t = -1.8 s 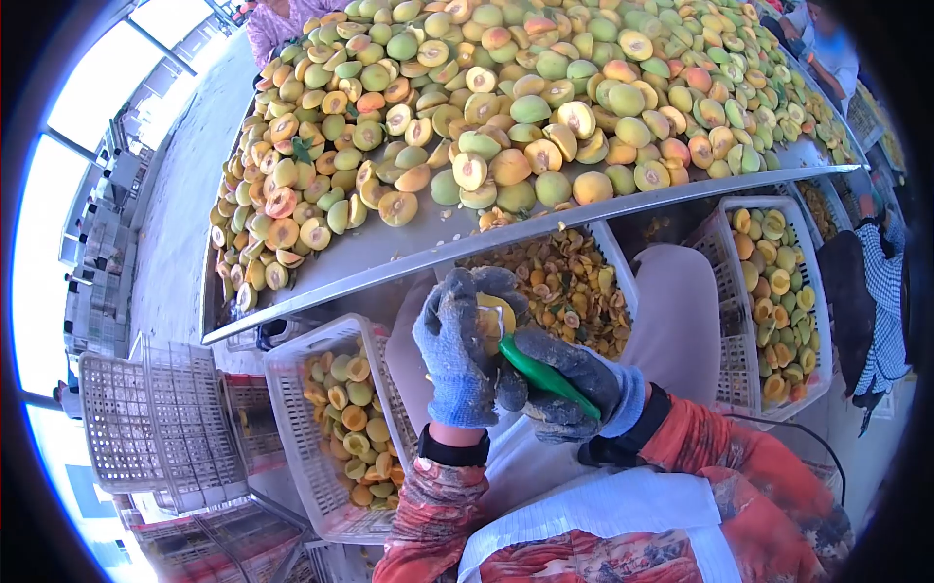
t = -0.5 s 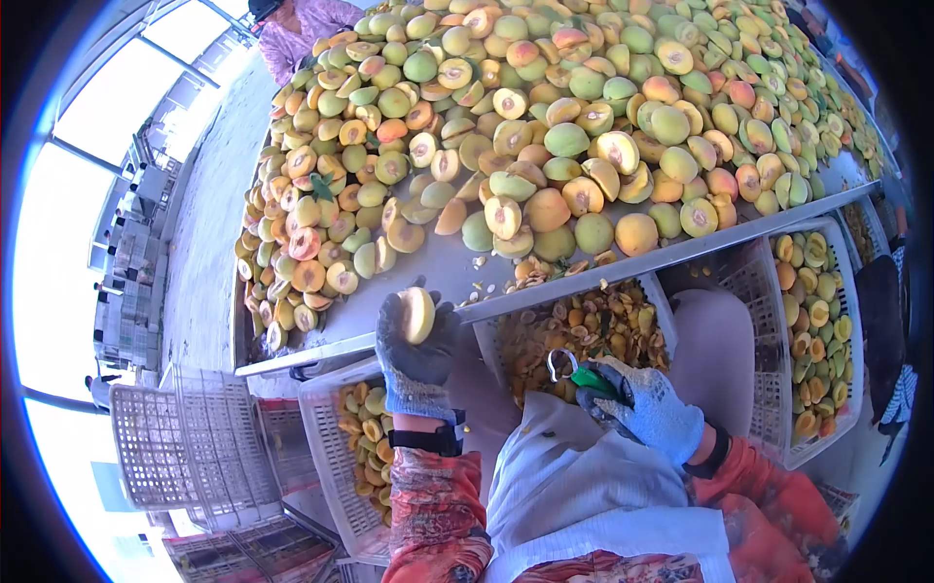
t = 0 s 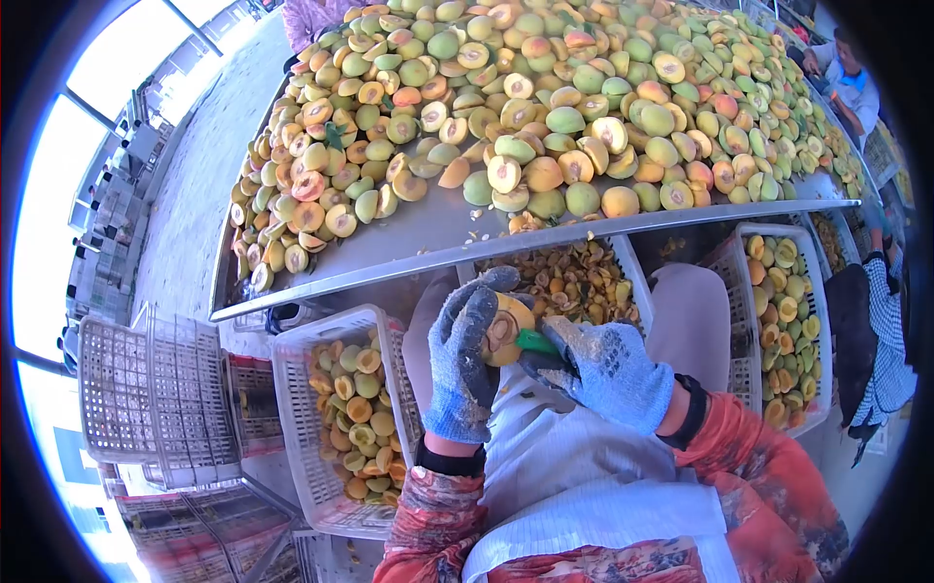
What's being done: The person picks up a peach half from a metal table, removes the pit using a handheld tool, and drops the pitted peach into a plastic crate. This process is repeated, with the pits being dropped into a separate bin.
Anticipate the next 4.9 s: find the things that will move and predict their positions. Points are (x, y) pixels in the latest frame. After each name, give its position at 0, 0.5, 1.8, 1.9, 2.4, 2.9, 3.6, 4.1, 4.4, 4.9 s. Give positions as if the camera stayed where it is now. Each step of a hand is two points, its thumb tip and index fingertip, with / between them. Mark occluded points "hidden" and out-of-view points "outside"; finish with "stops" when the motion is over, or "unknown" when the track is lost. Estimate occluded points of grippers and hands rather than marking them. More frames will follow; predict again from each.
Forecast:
green-handled pitting tool: (536, 343) (540, 371) (540, 376) (541, 370) (610, 289) (594, 287) (540, 331) (584, 317) (610, 294) (634, 288)
yellow peach half: (505, 329) (508, 353) (527, 336) (529, 326) (527, 271) (533, 314) (516, 304) (397, 366) hidden hidden
left hand: (488, 308)/(500, 283) (504, 337)/(511, 302) (509, 297)/(516, 284) (516, 294)/(523, 277) (497, 242)/(514, 222) (547, 320)/(536, 274) (485, 274)/(508, 258) (379, 344)/(388, 331) (391, 256)/(386, 244) (526, 178)/(515, 158)
right hand: (534, 368)/(553, 338) (539, 398)/(551, 380) (548, 411)/(536, 376) (547, 414)/(532, 388) (606, 300)/(595, 285) (584, 315)/(592, 276) (560, 348)/(561, 326) (580, 339)/(582, 313) (606, 317)/(614, 282) (627, 311)/(635, 271)

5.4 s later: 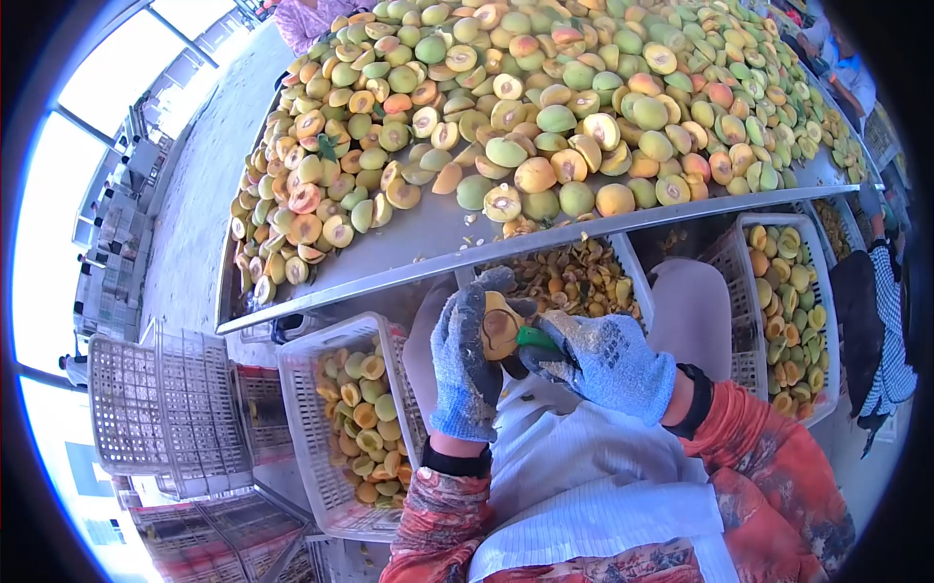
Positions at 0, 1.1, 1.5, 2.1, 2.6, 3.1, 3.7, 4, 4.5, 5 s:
green-handled pitting tool: (536, 340) (599, 382) (601, 297) (622, 299) (563, 321) (553, 356) (557, 370) (563, 356) (550, 360) (545, 370)
yellow peach half: (498, 328) (553, 318) (456, 306) hidden hidden hidden hidden hidden hidden hidden
yellow peach half: (502, 203) (502, 203) (502, 203) (500, 200) (496, 288) (523, 343) (524, 348) (525, 337) (517, 341) (507, 339)
left hand: (470, 296)/(498, 282) (535, 294)/(533, 276) (419, 281)/(454, 272) (512, 202)/(483, 182) (480, 262)/(500, 251) (504, 317)/(526, 297) (522, 329)/(526, 304) (502, 315)/(522, 294) (509, 322)/(508, 305) (487, 309)/(495, 294)
right hand: (539, 359)/(550, 337) (587, 340)/(564, 392) (614, 293)/(591, 314) (624, 314)/(613, 307) (567, 342)/(574, 316) (554, 388)/(564, 345) (553, 397)/(562, 368) (555, 384)/(571, 356) (549, 399)/(552, 362) (550, 410)/(550, 385)

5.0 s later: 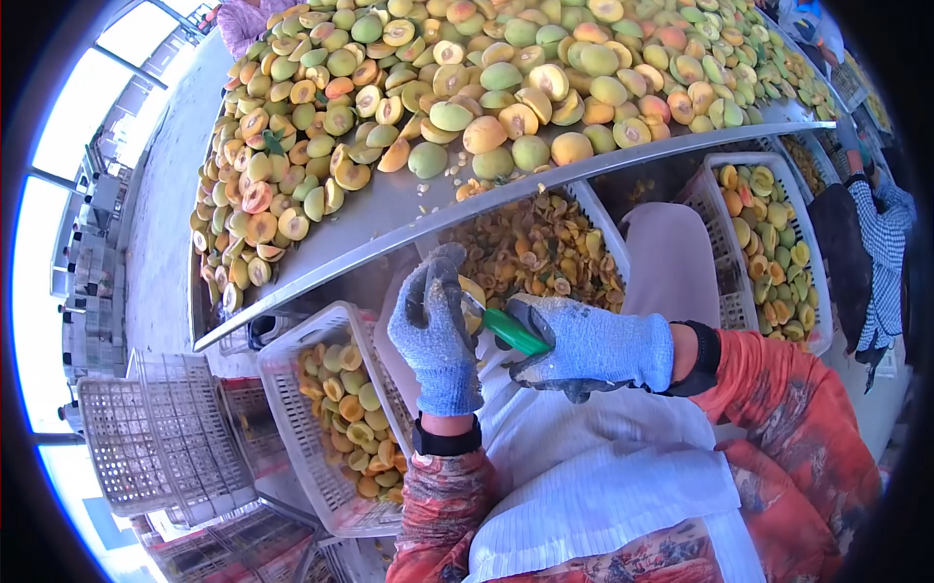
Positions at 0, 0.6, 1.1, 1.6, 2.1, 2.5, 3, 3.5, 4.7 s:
green-handled pitting tool: (511, 329) (511, 326) (565, 295) (541, 279) (521, 303) (507, 322) (561, 273) (605, 232) (506, 303)
yellow peach half: (468, 303) (477, 293) (461, 256) (504, 278) (482, 280) (481, 291) hidden hidden hidden
orange peach half: (485, 136) (485, 136) (485, 136) (485, 136) (485, 136) (485, 136) (485, 136) (488, 127) (472, 278)
left hand: (438, 272)/(447, 256) (457, 257)/(465, 252) (448, 219)/(480, 209) (474, 244)/(509, 238) (441, 237)/(473, 218) (440, 245)/(470, 235) (344, 333)/(346, 325) (506, 123)/(470, 115) (442, 263)/(443, 240)
right hand: (523, 373)/(519, 346) (514, 374)/(505, 358) (576, 322)/(533, 320) (538, 301)/(544, 265) (532, 327)/(534, 285) (535, 339)/(517, 302) (558, 299)/(554, 264) (599, 252)/(603, 220) (504, 334)/(512, 308)

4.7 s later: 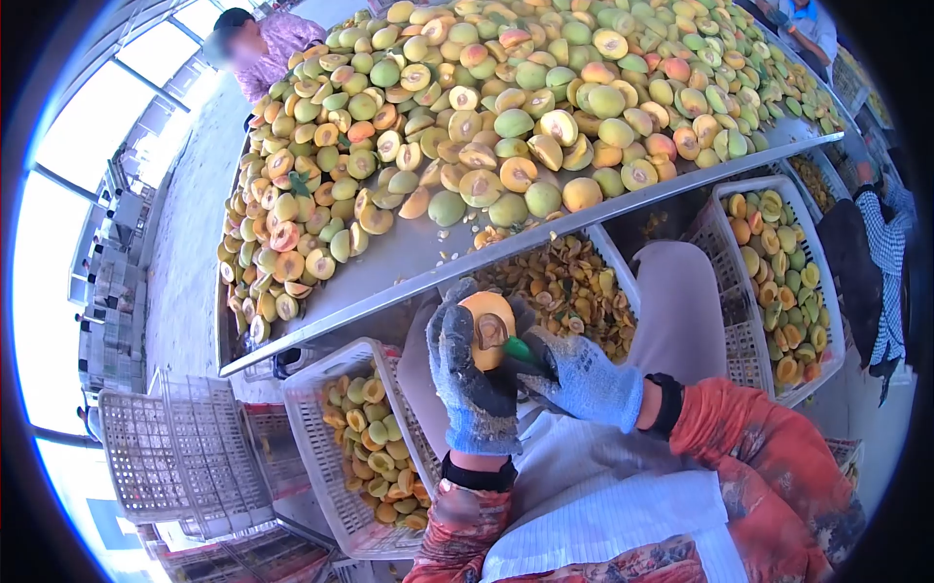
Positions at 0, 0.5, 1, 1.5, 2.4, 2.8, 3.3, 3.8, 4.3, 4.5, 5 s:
green-handled pitting tool: (517, 350) (535, 334) (534, 367) (564, 326) (545, 335) (534, 343) (519, 361) (522, 366) (531, 365) (542, 362) (560, 325)
orange peach half: (486, 328) (498, 316) (486, 332) (552, 297) (503, 319) (496, 328) (484, 341) (490, 331) (497, 332) (520, 318) (503, 278)
left hand: (459, 318)/(460, 294) (460, 305)/(497, 272) (491, 344)/(447, 291) (538, 337)/(516, 268) (474, 310)/(480, 269) (459, 317)/(473, 275) (481, 334)/(465, 296) (464, 304)/(463, 282) (493, 298)/(501, 279) (515, 289)/(515, 274) (478, 258)/(496, 251)
right hand: (514, 377)/(522, 353) (532, 360)/(545, 334) (526, 415)/(516, 380) (552, 371)/(544, 358) (539, 358)/(568, 338) (528, 376)/(549, 339) (517, 392)/(518, 365) (520, 407)/(521, 381) (539, 401)/(521, 396) (547, 403)/(528, 393) (568, 357)/(533, 353)

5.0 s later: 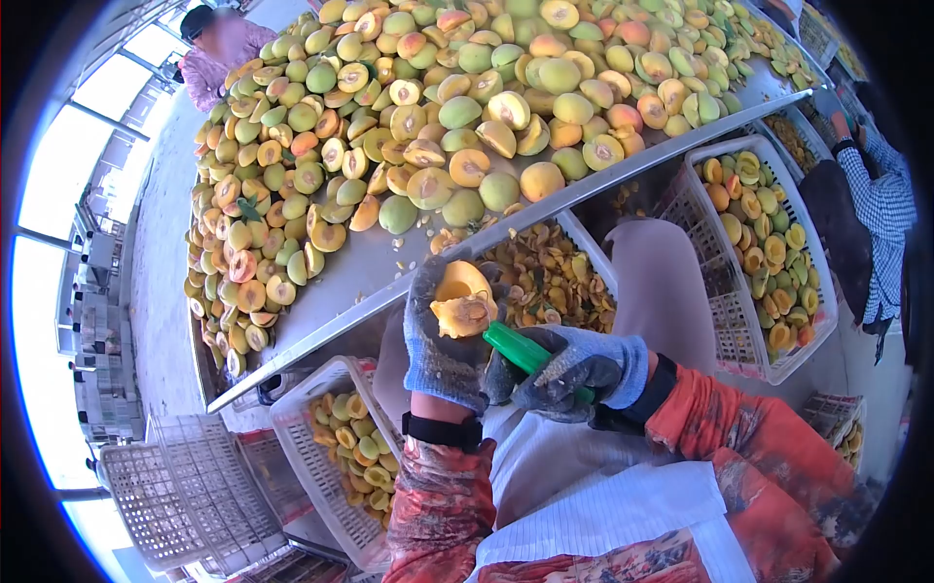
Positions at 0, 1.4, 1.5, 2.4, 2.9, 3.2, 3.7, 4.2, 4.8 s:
green-handled pitting tool: (521, 350) (523, 330) (523, 332) (496, 356) (462, 393) (461, 391) (458, 408) (516, 323) (539, 304)
orange peach half: (461, 290) (481, 359) (483, 364) (426, 364) (417, 377) (416, 372) (423, 370) (372, 380) hidden
left hand: (429, 274)/(450, 261) (461, 376)/(450, 311) (472, 390)/(449, 316) (369, 366)/(414, 322) (362, 378)/(400, 325) (383, 373)/(401, 327) (371, 362)/(399, 326) (327, 375)/(354, 345) (393, 236)/(362, 222)
right hand: (533, 388)/(495, 381) (515, 350)/(498, 312) (514, 351)/(497, 313) (495, 381)/(493, 340) (465, 409)/(471, 384) (463, 403)/(471, 381) (476, 413)/(463, 390) (514, 350)/(511, 321) (541, 333)/(540, 290)

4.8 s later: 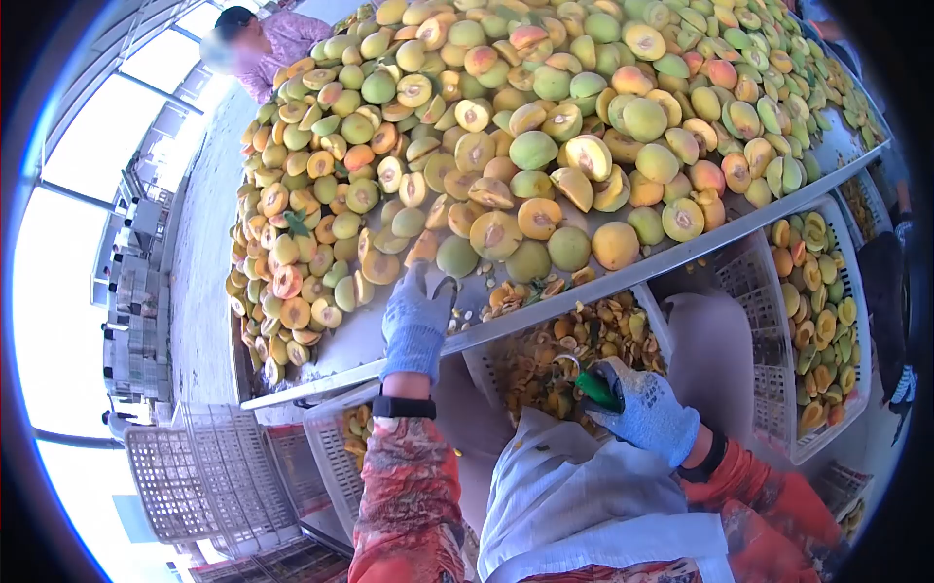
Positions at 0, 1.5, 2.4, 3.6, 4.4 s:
green-handled pitting tool: (594, 388) (548, 491) (538, 502) (529, 474) (515, 493)
green peach half: (457, 257) (510, 484) (500, 467) (504, 454) (487, 447)
left hand: (452, 288)/(418, 266) (500, 491)/(513, 453) (465, 472)/(463, 433) (485, 442)/(483, 420) (470, 444)/(482, 404)
right hand: (590, 417)/(597, 373) (546, 518)/(555, 480) (530, 541)/(534, 509) (545, 497)/(548, 469) (507, 533)/(515, 515)

